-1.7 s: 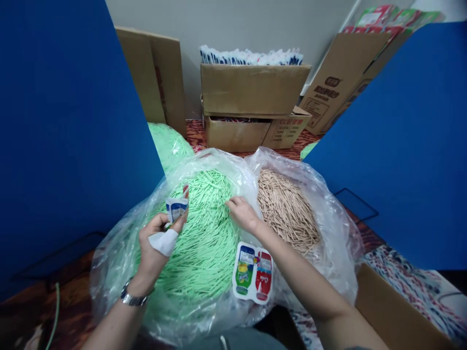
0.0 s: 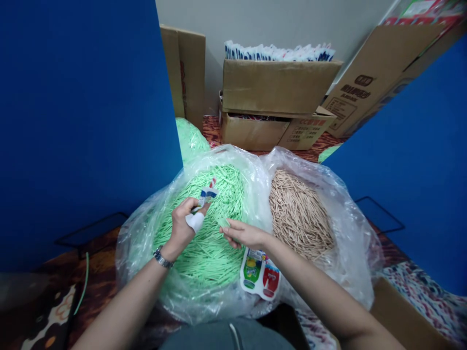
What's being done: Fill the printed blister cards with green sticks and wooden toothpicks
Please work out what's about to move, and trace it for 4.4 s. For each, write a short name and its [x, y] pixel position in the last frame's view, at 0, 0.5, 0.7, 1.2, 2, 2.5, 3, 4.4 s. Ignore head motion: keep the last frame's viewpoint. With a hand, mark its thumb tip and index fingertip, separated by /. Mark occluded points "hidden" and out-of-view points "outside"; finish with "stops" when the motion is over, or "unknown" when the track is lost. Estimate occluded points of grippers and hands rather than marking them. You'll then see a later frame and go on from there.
printed blister card pouch: [207, 196] [198, 197] [195, 196] [218, 217] [220, 220] [216, 220] stops
bunch of green sticks: [225, 225] [239, 212] [246, 206] [270, 185] [253, 198] [251, 204] [249, 209] [229, 208]
left hand: [207, 206]/[202, 213] [202, 207]/[193, 217] [199, 207]/[192, 214] [216, 228]/[209, 234] [220, 230]/[215, 235] [222, 231]/[214, 238] [219, 231]/[218, 225] [210, 230]/[217, 219]
right hand: [220, 231]/[223, 236] [211, 242]/[207, 244] [212, 238]/[210, 239] [264, 188]/[256, 188] [244, 199]/[239, 197] [245, 203]/[235, 206] [241, 209]/[228, 215] [229, 213]/[220, 214]

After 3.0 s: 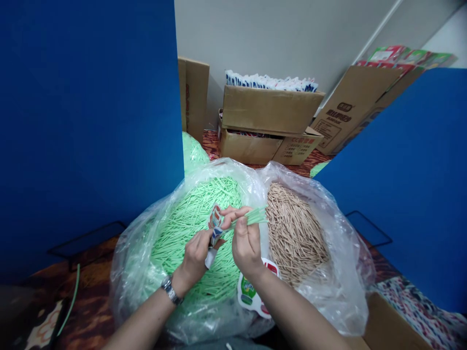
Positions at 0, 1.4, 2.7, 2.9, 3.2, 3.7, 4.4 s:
printed blister card pouch: [215, 228] [216, 227] [216, 231] [215, 233] [219, 238] [221, 236] [220, 240]
bunch of green sticks: [249, 218] [230, 217] hidden hidden hidden hidden hidden
left hand: [219, 241]/[218, 235] [210, 240]/[217, 229] [211, 245]/[214, 247] [209, 247]/[211, 250] [217, 251]/[216, 253] [220, 252]/[215, 254] [221, 245]/[215, 238]
right hand: [242, 217]/[230, 223] [230, 222]/[221, 223] [240, 214]/[230, 207] [240, 214]/[243, 215] [246, 209]/[241, 211] [242, 216]/[235, 197] [234, 224]/[233, 227]

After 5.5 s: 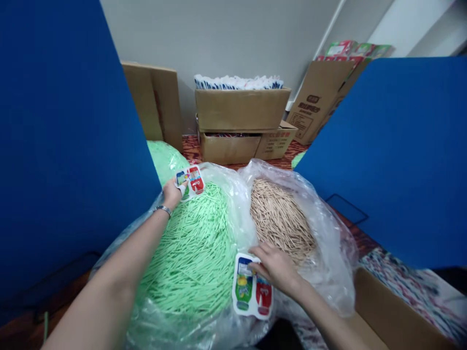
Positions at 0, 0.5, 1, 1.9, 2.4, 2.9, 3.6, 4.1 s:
printed blister card pouch: [253, 286] [254, 284] [251, 281] [230, 272] [232, 272] [229, 270] [257, 238] [242, 253]
bunch of wooden toothpicks: hidden hidden hidden hidden hidden hidden [270, 257] [270, 222]
left hand: [190, 182]/[184, 180] [198, 195]/[184, 176] [250, 306]/[235, 252] [240, 284]/[235, 283] [245, 282]/[238, 287] [241, 280]/[235, 284] [267, 238]/[268, 236] [252, 262]/[248, 267]
right hand: [251, 265]/[250, 256] [258, 268]/[265, 264] [256, 268]/[261, 274] [279, 231]/[275, 228] [271, 204]/[274, 206] unknown

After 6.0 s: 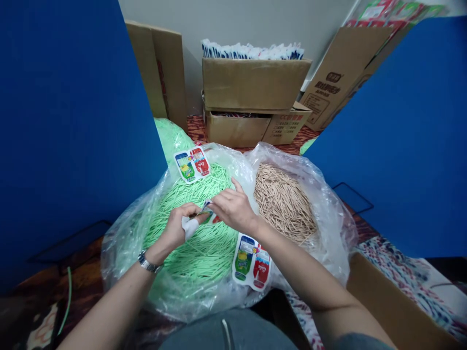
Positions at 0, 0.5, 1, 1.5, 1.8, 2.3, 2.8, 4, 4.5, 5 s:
printed blister card pouch: [209, 211] [200, 197] [199, 197] [193, 199] [207, 209] [210, 214] [210, 208] [210, 216] [211, 220] [213, 219]
bunch of green sticks: hidden hidden hidden [223, 217] [252, 177] [236, 187] hidden hidden hidden hidden
right hand: [210, 205]/[212, 207] [208, 238]/[209, 238] [209, 235]/[209, 236] [221, 211]/[217, 214] [241, 185]/[235, 183] [223, 194]/[216, 193] [236, 194]/[229, 180] [226, 194]/[234, 177] [222, 199]/[227, 183] [222, 203]/[220, 190]

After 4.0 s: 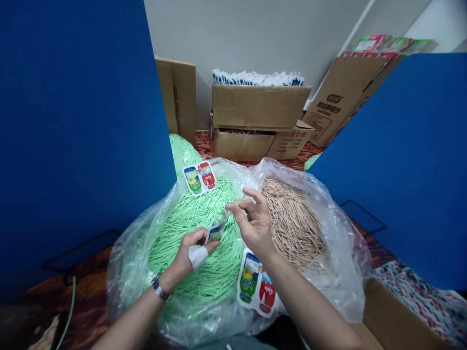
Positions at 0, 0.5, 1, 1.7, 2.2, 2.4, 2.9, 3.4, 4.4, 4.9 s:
printed blister card pouch: [217, 229] [218, 233] [220, 232] [216, 201] [206, 188] stops
printed blister card pouch: [257, 284] [257, 284] [257, 284] [257, 284] [261, 277] [263, 275] [272, 275] [263, 257] [253, 259] [260, 254]
left hand: [217, 242]/[211, 246] [218, 245]/[209, 249] [214, 240]/[211, 237] [213, 197]/[211, 195] [205, 182]/[194, 168] [222, 212]/[221, 202] [261, 289]/[254, 251] [258, 277]/[251, 277] [252, 276]/[246, 276] [256, 264]/[255, 261]
right hand: [235, 209]/[243, 192] [231, 213]/[236, 198] [230, 217]/[228, 204] [257, 249]/[255, 244] [265, 262]/[271, 260] [267, 256]/[271, 259] [265, 260]/[265, 264] [258, 261]/[256, 264] [277, 204]/[279, 201] [292, 209]/[289, 217]

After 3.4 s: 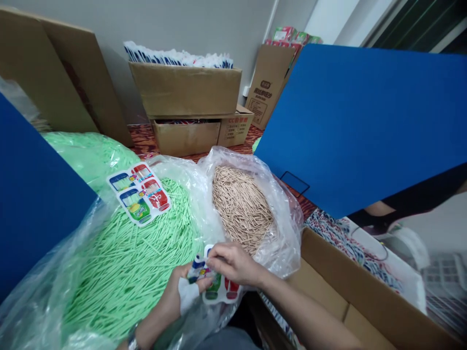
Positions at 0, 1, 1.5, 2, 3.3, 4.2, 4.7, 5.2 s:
printed blister card pouch: [202, 269] [198, 273] [195, 268] [208, 243] [191, 263] [191, 260] [182, 255] [138, 266]
bunch of wooden toothpicks: hidden hidden hidden [231, 252] hidden [221, 218] hidden hidden
left hand: [213, 280]/[208, 281] [207, 282]/[204, 282] [207, 269]/[209, 264] [220, 238]/[223, 229] [206, 266]/[206, 258] [198, 263]/[193, 269] [191, 261]/[185, 264] unknown
right hand: [208, 265]/[209, 267] [230, 192]/[232, 189] [242, 195]/[241, 203] [224, 243]/[221, 247] unknown

